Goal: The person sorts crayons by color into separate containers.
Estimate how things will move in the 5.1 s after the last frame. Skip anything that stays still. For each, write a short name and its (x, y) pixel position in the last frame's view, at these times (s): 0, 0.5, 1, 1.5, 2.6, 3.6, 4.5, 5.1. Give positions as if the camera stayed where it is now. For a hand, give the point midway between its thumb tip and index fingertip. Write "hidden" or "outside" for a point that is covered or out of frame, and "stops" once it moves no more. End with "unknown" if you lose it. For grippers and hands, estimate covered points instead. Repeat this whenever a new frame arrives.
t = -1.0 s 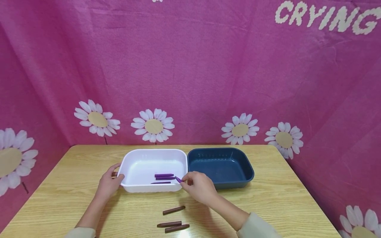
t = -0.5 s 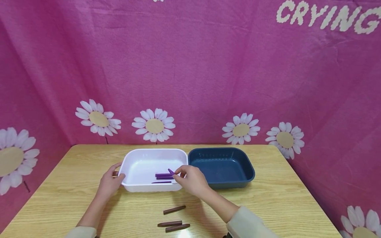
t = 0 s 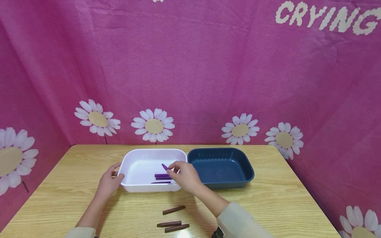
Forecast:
purple crayon: (166, 168) (162, 167) (161, 172) (159, 174) (166, 178) stops
right hand: (171, 168) (168, 168) (167, 171) (165, 174) (165, 172) (180, 168) (210, 162) (240, 157)

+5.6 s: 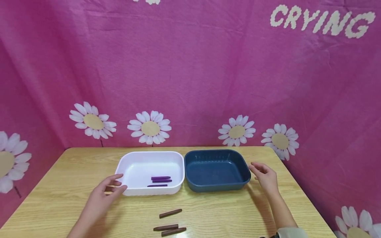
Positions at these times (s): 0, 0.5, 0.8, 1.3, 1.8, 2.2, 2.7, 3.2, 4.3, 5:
brown crayon: (171, 213) (171, 213) (171, 213) (171, 213) (171, 213) (173, 213) (173, 211) (175, 200) (193, 180) (203, 178)
left hand: (131, 177) (144, 184) (154, 189) (169, 198) (174, 207) (174, 210) (174, 210) (176, 199) (195, 180) (203, 177)

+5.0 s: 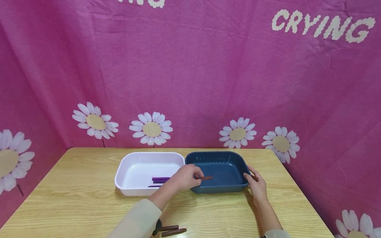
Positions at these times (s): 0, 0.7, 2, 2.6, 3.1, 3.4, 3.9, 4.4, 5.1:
left hand: (204, 178) (207, 179) (211, 178) (208, 176) (202, 175) (199, 176) (191, 186) (180, 197) (170, 217)

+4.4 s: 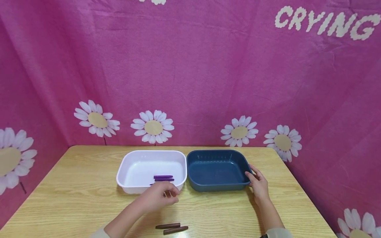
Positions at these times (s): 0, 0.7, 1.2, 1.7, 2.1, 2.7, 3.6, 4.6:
brown crayon: (168, 226) (168, 226) (168, 226) (173, 227) (172, 224) (179, 209) (193, 183) (199, 172)
left hand: (182, 195) (171, 215) (172, 221) (171, 223) (170, 221) (177, 206) (192, 182) (199, 172)

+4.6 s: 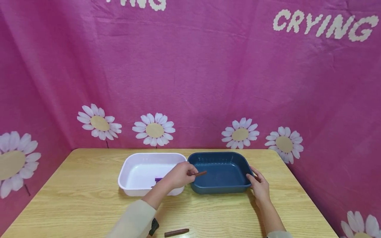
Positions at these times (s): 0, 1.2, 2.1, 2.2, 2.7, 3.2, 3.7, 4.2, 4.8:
brown crayon: (199, 174) (208, 172) (208, 182) stops
left hand: (199, 174) (208, 172) (211, 173) (211, 173) (208, 173) (203, 170) (196, 170) (186, 184) (183, 208)

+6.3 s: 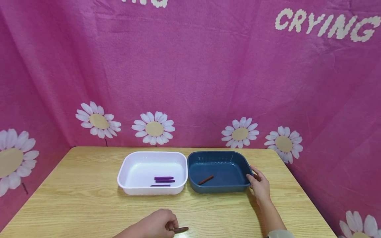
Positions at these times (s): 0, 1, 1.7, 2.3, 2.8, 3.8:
brown crayon: (179, 230) (188, 195) (194, 187) (203, 180) (211, 178) (211, 182)
left hand: (178, 228) (189, 195) (195, 186) (203, 180) (211, 177) (214, 174)

